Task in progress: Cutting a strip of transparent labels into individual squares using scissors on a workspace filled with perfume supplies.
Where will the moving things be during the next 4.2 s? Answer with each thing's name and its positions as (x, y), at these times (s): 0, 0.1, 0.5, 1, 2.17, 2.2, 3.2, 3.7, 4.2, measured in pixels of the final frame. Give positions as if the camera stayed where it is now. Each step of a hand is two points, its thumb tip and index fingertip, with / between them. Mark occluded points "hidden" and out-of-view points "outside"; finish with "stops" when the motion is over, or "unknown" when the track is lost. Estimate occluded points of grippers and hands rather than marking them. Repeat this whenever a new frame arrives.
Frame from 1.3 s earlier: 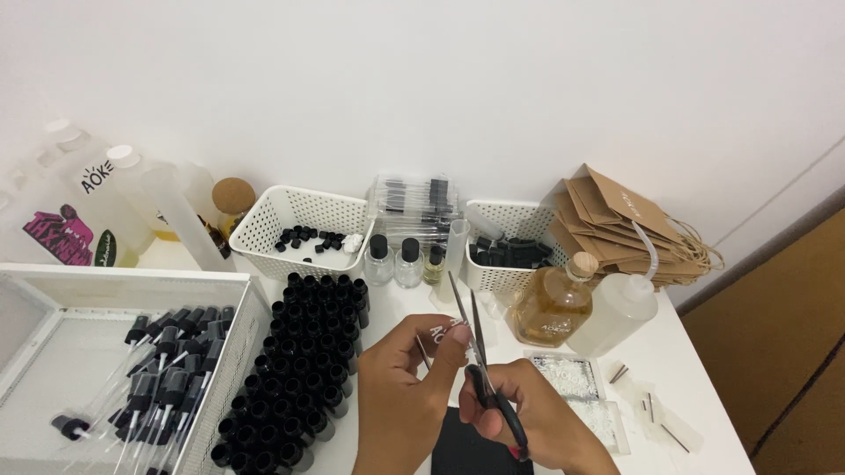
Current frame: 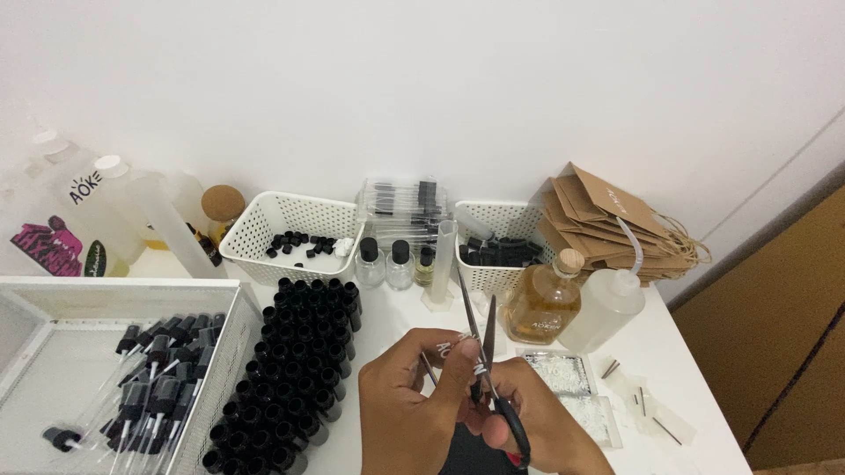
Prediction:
left hand: (468, 345)/(467, 351) (475, 347)/(473, 357) (477, 344)/(476, 353) (471, 346)/(470, 356) (473, 352)/(471, 363) (472, 352)/(470, 364) (469, 358)/(463, 370) (473, 350)/(469, 358) (482, 352)/(475, 365)
right hand: (509, 428)/(486, 427) (510, 425)/(487, 425) (505, 428)/(490, 421) (493, 421)/(493, 425) (498, 422)/(490, 424) (498, 423)/(488, 424) (514, 432)/(491, 431) (513, 422)/(490, 432) (484, 417)/(492, 430)

